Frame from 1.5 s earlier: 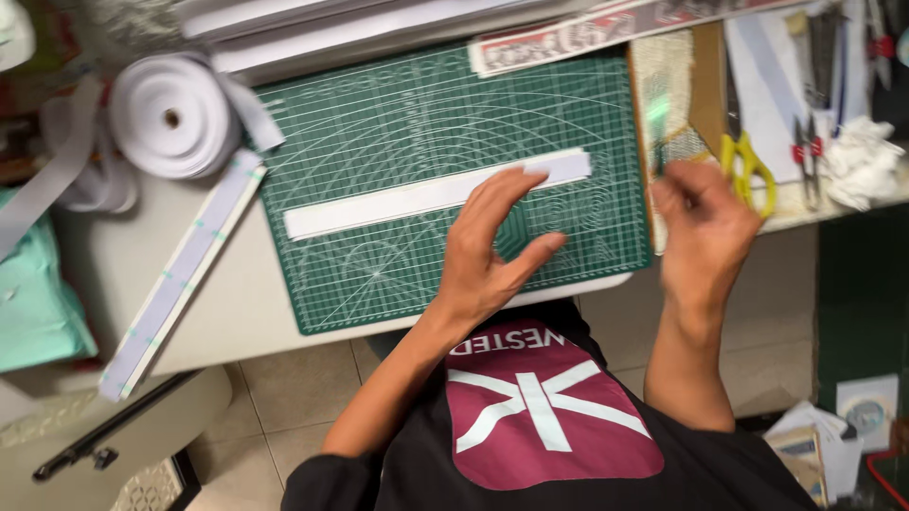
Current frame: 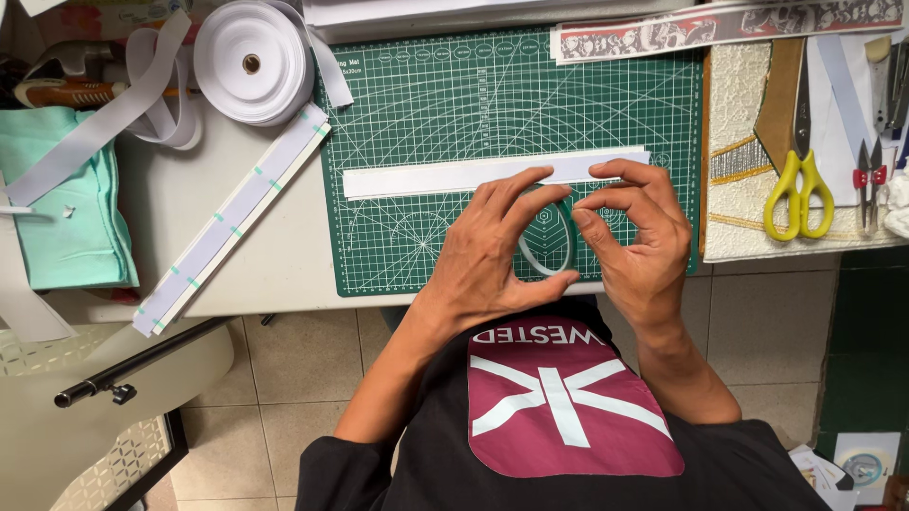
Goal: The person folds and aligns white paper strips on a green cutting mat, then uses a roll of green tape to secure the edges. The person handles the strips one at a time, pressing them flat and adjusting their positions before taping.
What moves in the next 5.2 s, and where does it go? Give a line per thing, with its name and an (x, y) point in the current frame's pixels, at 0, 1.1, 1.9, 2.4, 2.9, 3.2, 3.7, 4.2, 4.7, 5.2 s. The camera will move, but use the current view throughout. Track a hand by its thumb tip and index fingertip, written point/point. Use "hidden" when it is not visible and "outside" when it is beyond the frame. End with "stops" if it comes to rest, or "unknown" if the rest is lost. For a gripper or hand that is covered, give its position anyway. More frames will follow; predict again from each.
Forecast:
green tape roll: (545, 236) (529, 271) (509, 321) (529, 310) (516, 295) (517, 302) (524, 305) (523, 305) (520, 292) (524, 272)
red-handled thread snips: (868, 182) (868, 182) (868, 182) (877, 177) (708, 217) (572, 249) (558, 247) (556, 249) (575, 233) (595, 217)
left hand: (573, 277)/(564, 188) (544, 307)/(550, 208) (520, 347)/(541, 258) (540, 338)/(556, 242) (529, 326)/(544, 221) (528, 332)/(546, 221) (535, 333)/(555, 224) (534, 336)/(554, 226) (534, 326)/(546, 208) (542, 314)/(536, 204)
right hand: (570, 214)/(579, 204) (547, 220)/(556, 208) (748, 215)/(753, 190) (851, 194)/(874, 182) (708, 225)/(669, 227) (580, 244)/(564, 266) (568, 250)/(550, 250) (564, 251)/(545, 251) (584, 241)/(565, 244) (551, 243)/(549, 229)

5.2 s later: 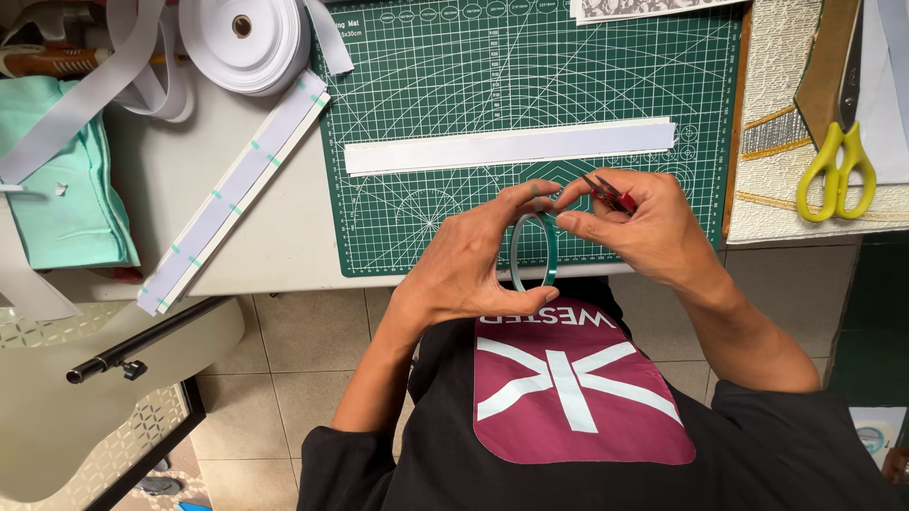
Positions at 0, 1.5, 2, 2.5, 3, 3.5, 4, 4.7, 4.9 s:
green tape roll: (534, 253) (529, 288) (525, 280) (528, 283) (529, 283) (526, 274) (524, 241) (528, 255) (527, 263)
red-handled thread snips: (614, 197) (605, 201) (561, 231) (557, 234) (557, 235) (576, 223) (596, 210) (600, 206) (601, 203)
left hand: (552, 296)/(549, 180) (538, 312)/(553, 212) (536, 302)/(547, 202) (538, 306)/(549, 207) (537, 310)/(550, 210) (538, 304)/(544, 197) (547, 277)/(533, 183) (547, 290)/(541, 205) (540, 284)/(539, 203)
right hand: (564, 221)/(561, 206) (586, 206)/(559, 216) (567, 222)/(567, 246) (563, 226)/(567, 251) (567, 230)/(571, 255) (587, 223)/(570, 243) (555, 235)/(550, 215) (557, 221)/(557, 208) (558, 217)/(558, 205)

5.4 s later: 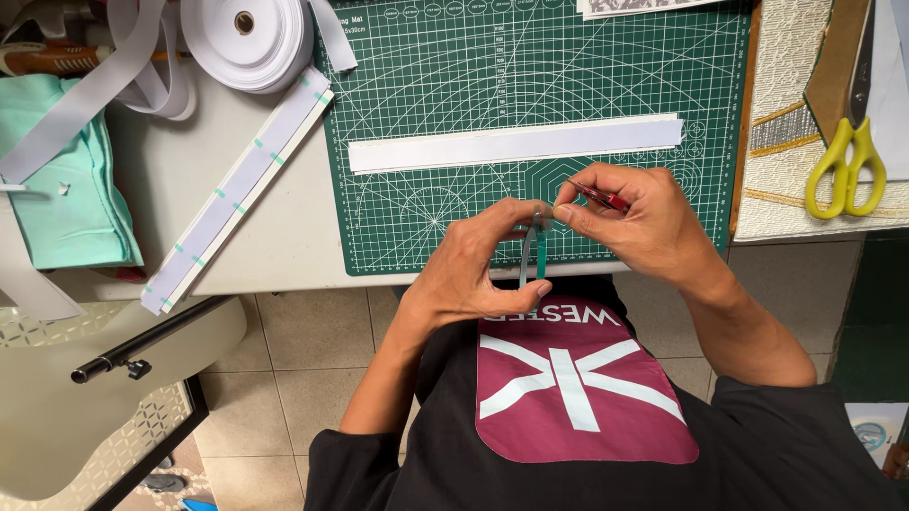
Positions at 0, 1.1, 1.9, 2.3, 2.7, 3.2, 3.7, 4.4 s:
green tape roll: (533, 264) (530, 275) (532, 276) (534, 278) (514, 203) (525, 222) (525, 221) (526, 231)
red-handled thread snips: (604, 199) (554, 234) (549, 232) (549, 234) (618, 238) (568, 259) (591, 250) (600, 215)
left hand: (546, 288)/(549, 210) (530, 299)/(533, 207) (534, 301)/(537, 208) (535, 302)/(538, 208) (536, 236)/(492, 149) (557, 265)/(494, 150) (563, 265)/(497, 156) (563, 263)/(530, 179)
right hand: (560, 213)/(561, 204) (562, 230)/(556, 239) (556, 230)/(559, 244) (559, 230)/(564, 248) (567, 252)/(560, 224) (532, 274)/(534, 264) (550, 269)/(544, 242) (554, 229)/(549, 201)

